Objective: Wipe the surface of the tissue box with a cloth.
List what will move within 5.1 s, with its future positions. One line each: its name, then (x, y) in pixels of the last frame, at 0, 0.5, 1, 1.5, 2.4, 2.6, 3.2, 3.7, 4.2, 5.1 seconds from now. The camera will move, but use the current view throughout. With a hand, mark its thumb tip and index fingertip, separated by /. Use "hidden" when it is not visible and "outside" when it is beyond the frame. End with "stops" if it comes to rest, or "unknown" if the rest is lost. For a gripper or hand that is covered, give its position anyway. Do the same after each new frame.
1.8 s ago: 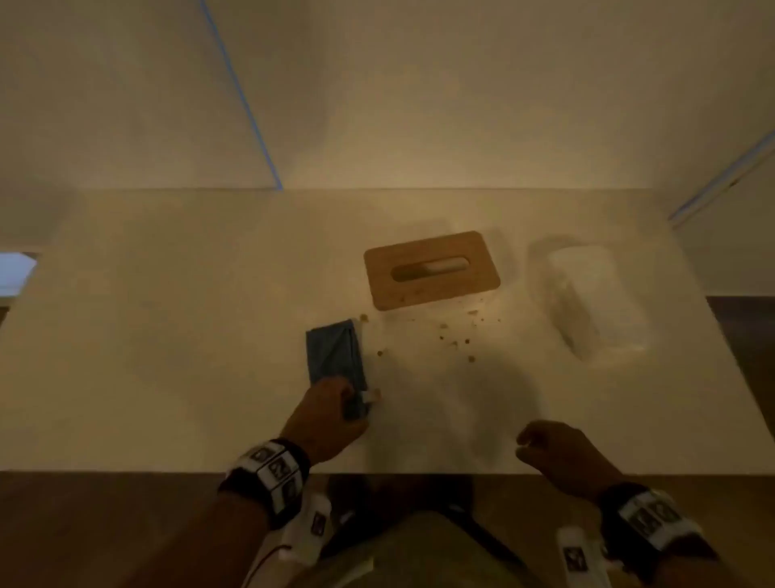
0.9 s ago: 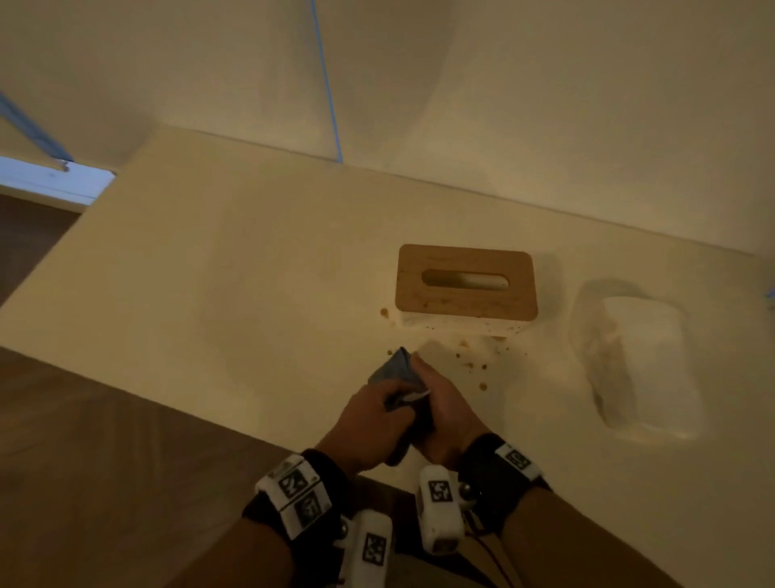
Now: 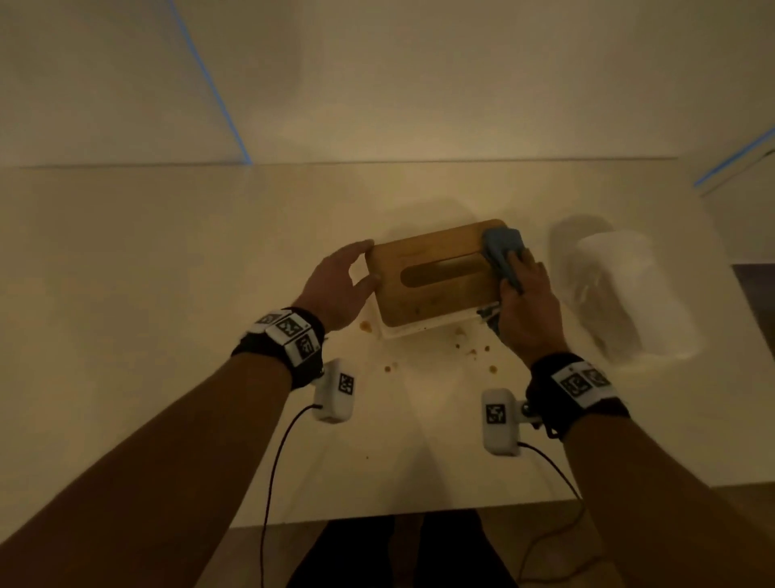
blue cloth: (501, 259) (501, 258) (425, 289) (396, 306) (488, 230) (362, 271) (361, 274) (451, 222) (494, 232) (509, 266)
white tissue box with wooden lid: (441, 276) (440, 277) (447, 278) (446, 277) (436, 280) (452, 275) (450, 272) (443, 277) (442, 276) (441, 298)
left hand: (376, 272)/(369, 237) (413, 339)/(364, 245) (410, 334)/(372, 259) (417, 336)/(379, 277) (416, 338)/(379, 265) (402, 315)/(385, 284) (405, 325)/(383, 283) (419, 336)/(379, 262) (420, 336)/(377, 262) (417, 353)/(381, 267)
right hand: (507, 279)/(511, 251) (499, 287)/(509, 263) (444, 334)/(432, 299) (412, 349)/(397, 315) (490, 239)/(512, 214) (372, 299)/(377, 262) (378, 296)/(379, 258) (450, 251)/(466, 219) (504, 245)/(506, 224) (512, 263)/(517, 236)

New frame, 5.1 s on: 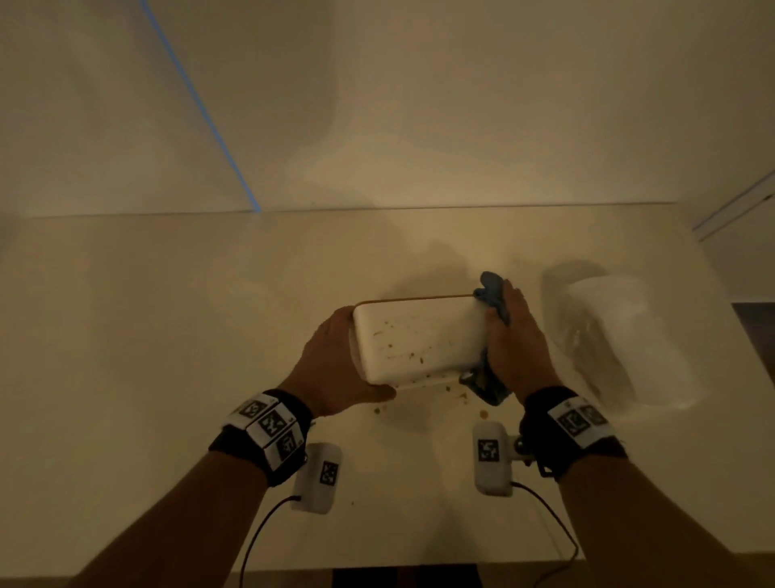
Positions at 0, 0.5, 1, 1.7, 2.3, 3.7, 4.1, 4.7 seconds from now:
blue cloth: (493, 309) (444, 306) (393, 320) (436, 299) (428, 297) (530, 363) (515, 305) (411, 254)
white tissue box with wooden lid: (423, 341) (426, 339) (429, 338) (430, 334) (434, 333) (428, 332) (439, 296) (422, 317)
left hand: (395, 395)/(366, 309) (401, 398)/(365, 323) (395, 393)/(365, 325) (399, 393)/(364, 323) (402, 393)/(367, 323) (473, 374)/(458, 277) (436, 358)/(389, 269) (426, 362)/(386, 289)
right hand: (494, 306)/(500, 280) (444, 332)/(456, 295) (389, 354)/(393, 309) (425, 327)/(438, 286) (413, 335)/(423, 290) (553, 327)/(533, 316) (534, 261)/(514, 251) (402, 286)/(411, 242)

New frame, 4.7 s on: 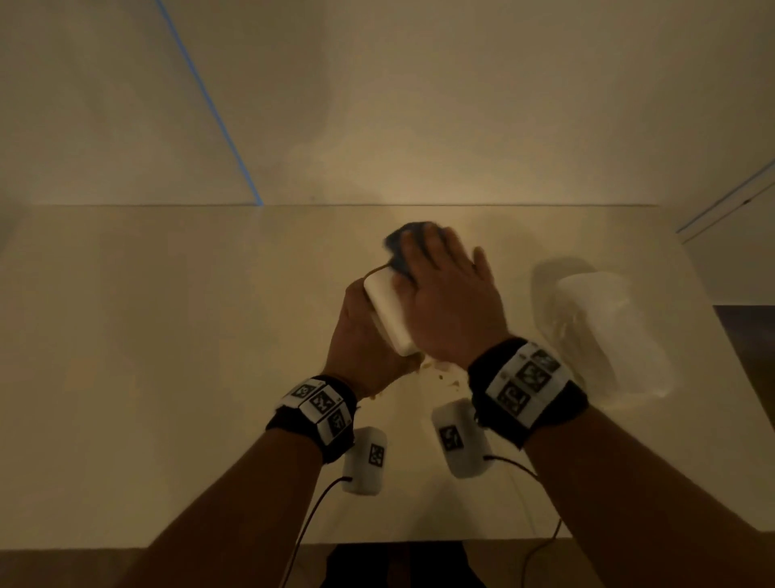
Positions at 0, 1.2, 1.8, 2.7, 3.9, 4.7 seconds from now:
blue cloth: (408, 246) (391, 313) (423, 288) (436, 250) (403, 275) (435, 265)
left hand: (421, 349)/(384, 279) (416, 343)/(384, 297) (425, 352)/(376, 292) (421, 358)/(378, 286) (419, 342)/(392, 275) (426, 342)/(391, 275)
right hand: (399, 274)/(409, 235) (401, 356)/(394, 317) (417, 320)/(429, 291) (420, 252)/(443, 235) (346, 317)/(369, 265) (395, 291)/(434, 249)

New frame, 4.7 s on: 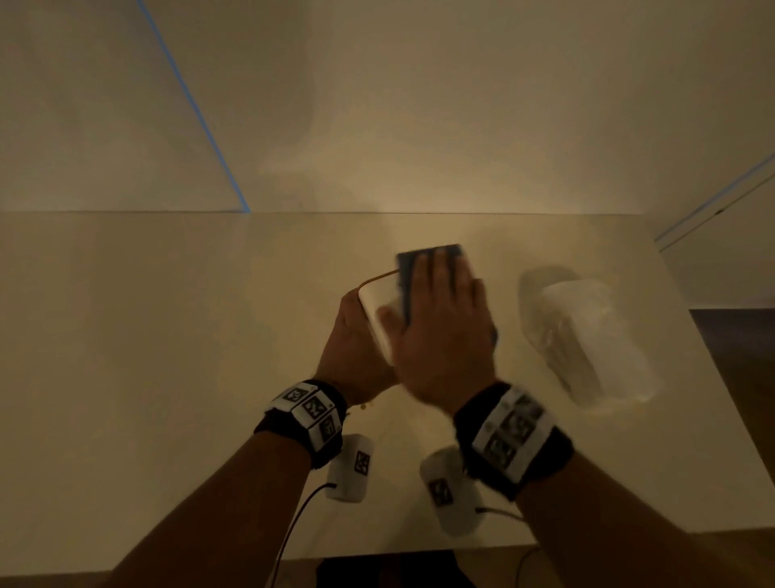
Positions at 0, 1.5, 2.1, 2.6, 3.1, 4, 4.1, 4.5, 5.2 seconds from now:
blue cloth: (426, 276) (474, 326) (428, 300) (445, 285) (441, 290) (330, 349) (339, 323) (352, 354) (366, 320)
white tissue box with wooden lid: (413, 318) (414, 310) (392, 331) (399, 332) (401, 331) (406, 331) (413, 330) stops
left hand: (417, 353)/(381, 285) (429, 353)/(405, 243) (360, 383)/(326, 309) (370, 393)/(335, 314) (374, 391)/(337, 315) (339, 383)/(355, 360) (362, 380)/(345, 331) (368, 390)/(347, 321) (380, 385)/(350, 318)
right hand: (386, 302)/(425, 260) (477, 301)/(470, 293) (415, 314)/(421, 289) (434, 302)/(460, 281) (435, 305)/(454, 285) (332, 368)/(329, 329) (347, 338)/(349, 301) (360, 377)/(353, 340) (384, 345)/(379, 311)

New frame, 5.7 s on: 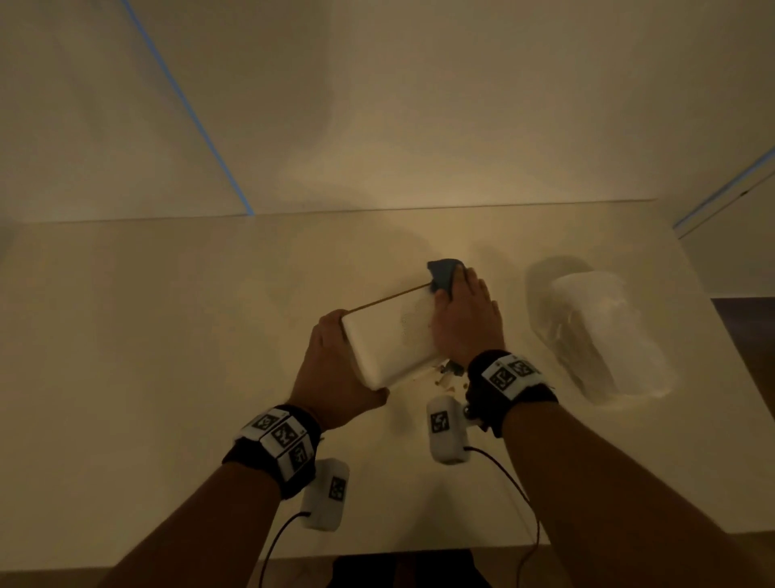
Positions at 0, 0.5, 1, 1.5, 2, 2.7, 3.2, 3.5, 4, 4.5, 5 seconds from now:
blue cloth: (444, 278) (381, 325) (457, 293) (469, 331) (490, 335) (432, 269) (394, 240) (446, 262) (376, 313) (389, 302) (402, 289)
white tissue box with wooden lid: (408, 331) (414, 334) (403, 335) (408, 337) (412, 327) (403, 316) (396, 310) (389, 318) (340, 314) (346, 319) (353, 304)
left hand: (391, 393)/(351, 316) (378, 386)/(344, 318) (377, 395)/(342, 315) (373, 397)/(348, 313) (411, 372)/(399, 286) (394, 386)/(343, 300) (400, 384)/(344, 297) (388, 335)/(362, 291) (307, 304)/(343, 300) (302, 312)/(342, 307) (318, 302)/(358, 304)
right hand: (441, 290)/(458, 266) (386, 347)/(399, 311) (459, 304)/(464, 291) (473, 311)/(467, 316) (505, 308)/(493, 305) (436, 252)/(430, 236) (408, 247)/(402, 213) (435, 221)/(410, 254) (385, 334)/(386, 271) (390, 314)/(392, 258) (402, 292)/(402, 247)

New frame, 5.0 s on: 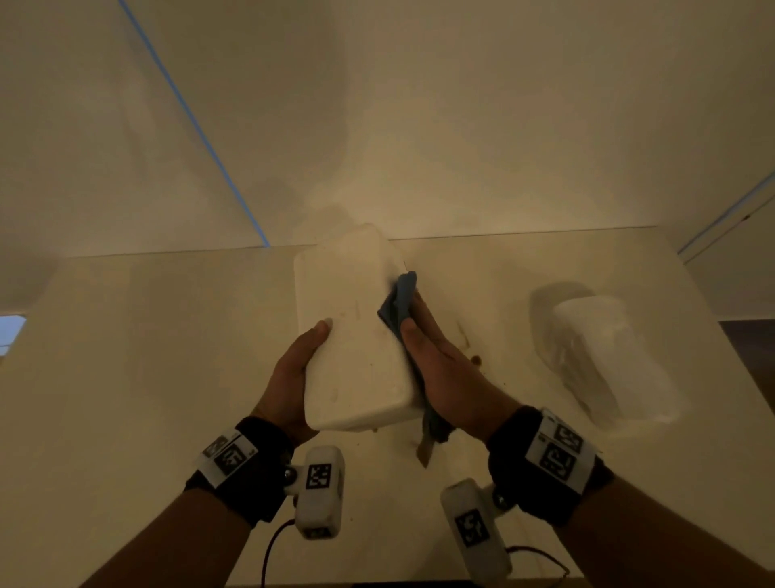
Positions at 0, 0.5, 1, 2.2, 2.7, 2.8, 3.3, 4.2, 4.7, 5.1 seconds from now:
blue cloth: (401, 315) (428, 326) (451, 296) (426, 306) (351, 319) (403, 293) (388, 303) (406, 303) (353, 322) (373, 350)
white tissue box with wooden lid: (356, 329) (363, 323) (382, 307) (394, 353) (403, 344) (394, 353) (387, 354) (382, 358) (401, 349) (414, 368)
left hand: (324, 327)/(362, 329) (368, 344)/(309, 311) (288, 274)/(307, 269) (355, 370)/(336, 353) (362, 360)/(353, 350) (356, 366)/(339, 354) (356, 364)/(344, 349) (337, 349)/(335, 351) (352, 341)/(385, 348) (377, 355)/(365, 353)
right hand: (399, 318)/(401, 276) (434, 341)/(432, 315) (454, 311)/(447, 296) (433, 328)/(436, 298) (367, 343)/(364, 301) (412, 312)/(416, 277) (393, 322)/(402, 284) (407, 304)/(408, 281) (361, 342)/(357, 314) (388, 333)/(383, 309)

